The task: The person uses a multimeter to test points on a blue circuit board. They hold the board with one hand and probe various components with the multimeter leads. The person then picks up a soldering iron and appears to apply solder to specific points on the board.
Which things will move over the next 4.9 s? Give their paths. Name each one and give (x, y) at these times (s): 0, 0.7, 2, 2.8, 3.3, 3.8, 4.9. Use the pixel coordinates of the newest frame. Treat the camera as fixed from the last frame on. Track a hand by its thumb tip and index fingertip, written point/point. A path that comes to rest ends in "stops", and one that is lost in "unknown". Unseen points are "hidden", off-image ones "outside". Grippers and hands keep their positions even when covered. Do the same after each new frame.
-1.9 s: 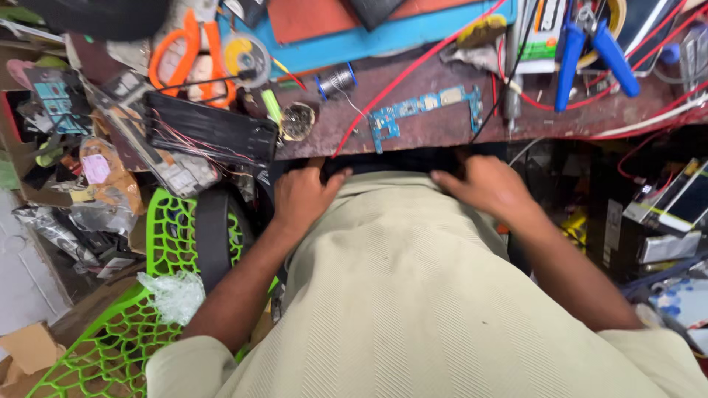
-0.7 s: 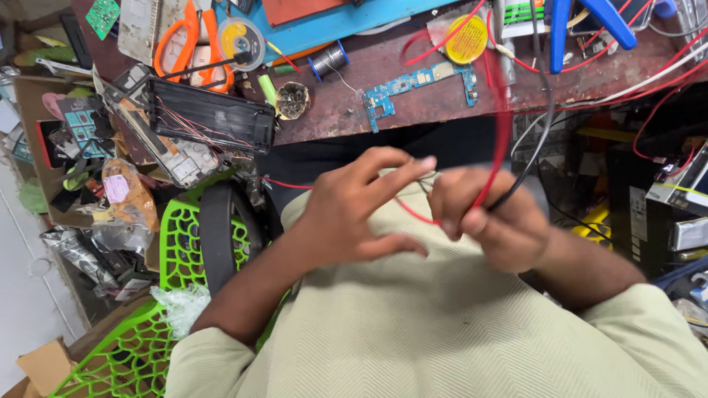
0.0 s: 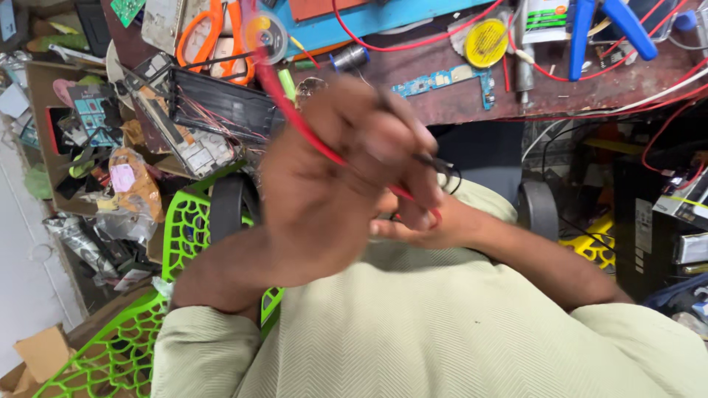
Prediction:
grey multimeter probe with red lead: hidden (428, 238) hidden (212, 272) (114, 338) (258, 234) (351, 163)
grey multimeter probe with black lead: (403, 166) (375, 181) (231, 264) (436, 220) (563, 215) (660, 210) (469, 112)
blue circuit board: (440, 80) (440, 80) (440, 80) (440, 80) (440, 80) (440, 80) (421, 87)
round yellow flux tin: (486, 42) (486, 42) outside hidden hidden hidden hidden
small cup of burnt solder residue: (311, 86) (311, 86) (311, 86) (311, 86) (311, 86) (311, 86) (355, 101)
left hand: (380, 145)/(393, 135) (428, 269)/(422, 236) (257, 339)/(246, 328) (281, 317)/(334, 293) (74, 266)/(70, 251) (283, 197)/(287, 181) (377, 136)/(356, 118)
right hand: (373, 246)/(371, 227) (545, 266)/(496, 246) outside (442, 223)/(431, 207) unknown

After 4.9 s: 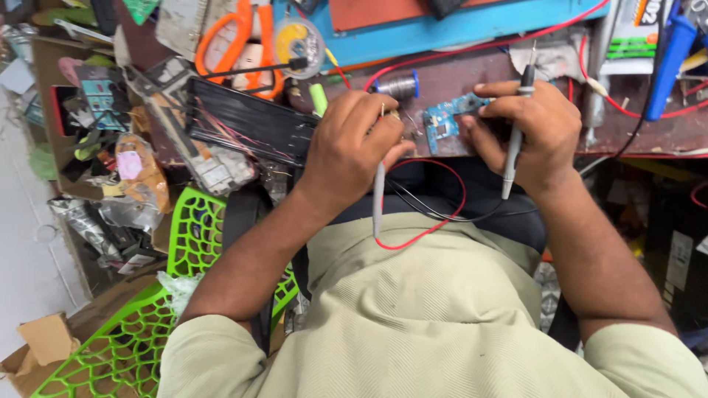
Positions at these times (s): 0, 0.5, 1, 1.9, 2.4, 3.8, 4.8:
grey multimeter probe with red lead: (378, 182) (336, 86) (322, 213) (394, 169) (406, 171) (409, 194) (409, 194)
grey multimeter probe with black lead: (517, 135) (498, 133) (556, 178) (520, 181) (535, 177) (528, 183) (499, 196)
blue circuit board: (467, 105) (462, 105) (488, 97) (492, 100) (489, 101) stops
small cup of burnt solder residue: (389, 115) outside (350, 12) stops
left hand: (409, 153)/(390, 134) outside/(322, 23) (379, 135)/(398, 132) (442, 143)/(440, 120) (443, 143)/(441, 127) (435, 151)/(434, 140) (440, 143)/(433, 136)
right hand: (464, 115)/(488, 111) (467, 109)/(480, 110) (535, 137)/(531, 105) (464, 144)/(478, 134) (464, 151)/(481, 142) (461, 175)/(475, 162) (461, 171)/(465, 166)

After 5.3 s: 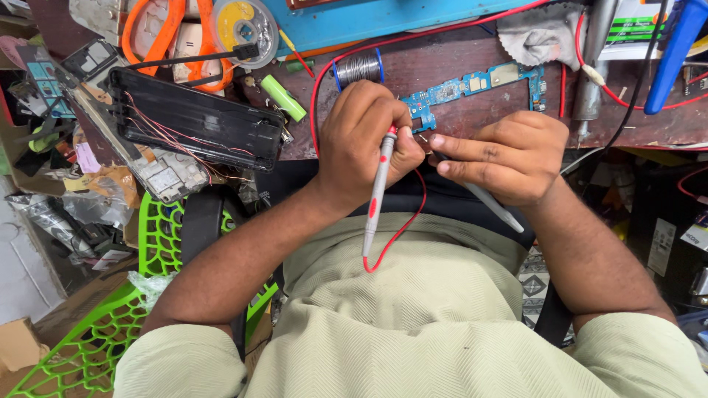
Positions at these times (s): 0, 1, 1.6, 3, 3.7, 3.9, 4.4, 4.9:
grey multimeter probe with red lead: (378, 190) (354, 195) (351, 181) (375, 169) (376, 169) (375, 171) stops
grey multimeter probe with black lead: (482, 196) (484, 182) (521, 194) (501, 170) (500, 170) (499, 172) stops
left hand: (413, 131)/(401, 126) (425, 143)/(413, 136) (397, 138)/(414, 108) (412, 131)/(416, 111) (412, 131)/(416, 111) (412, 132)/(415, 112) (409, 131)/(409, 116) (407, 136)/(402, 125)
right hand: (440, 167)/(445, 162) (425, 149)/(444, 131) (468, 145)/(464, 125) (441, 132)/(461, 124) stops

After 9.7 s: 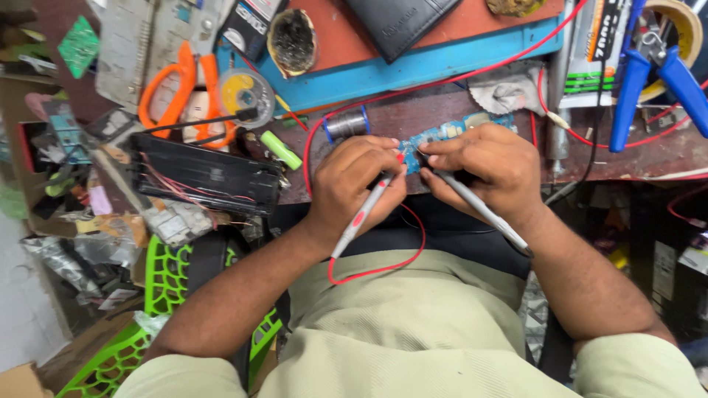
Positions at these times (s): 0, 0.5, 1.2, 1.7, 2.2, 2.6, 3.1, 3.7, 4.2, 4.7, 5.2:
grey multimeter probe with red lead: (365, 210) (361, 206) (337, 201) (316, 165) (359, 182) (364, 188) (373, 191) (372, 194) stops
grey multimeter probe with black lead: (478, 205) (475, 203) (494, 196) (496, 200) (495, 220) (511, 220) (509, 220) stops
left hand: (400, 174)/(393, 166) (399, 169)/(391, 164) (387, 159)/(381, 140) (374, 161)/(384, 158) (398, 182)/(398, 180) (413, 180)/(413, 169) (420, 185)/(417, 174) (419, 186)/(414, 179) stops
right hand: (426, 173)/(438, 162) (424, 173)/(436, 161) (434, 168)/(447, 154) (444, 162)/(455, 155) (432, 191)/(436, 185) (444, 189)/(453, 183) stops

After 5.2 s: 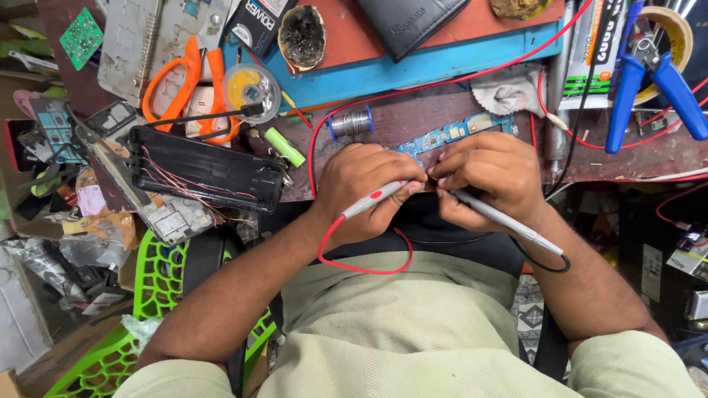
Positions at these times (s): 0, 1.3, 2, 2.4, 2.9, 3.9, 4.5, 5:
grey multimeter probe with red lead: (376, 197) (372, 206) (360, 212) (377, 209) (380, 216) stops
grey multimeter probe with black lead: (503, 219) (504, 226) (504, 209) (499, 205) stops
left hand: (421, 187)/(418, 181) (418, 191)/(418, 184) (403, 174)/(404, 161) (416, 177)/(412, 162) (413, 186)/(415, 168) (413, 185)/(417, 169) stops
right hand: (439, 188)/(448, 183) (439, 191)/(448, 187) (450, 163)/(469, 159) (443, 166)/(460, 161) stops

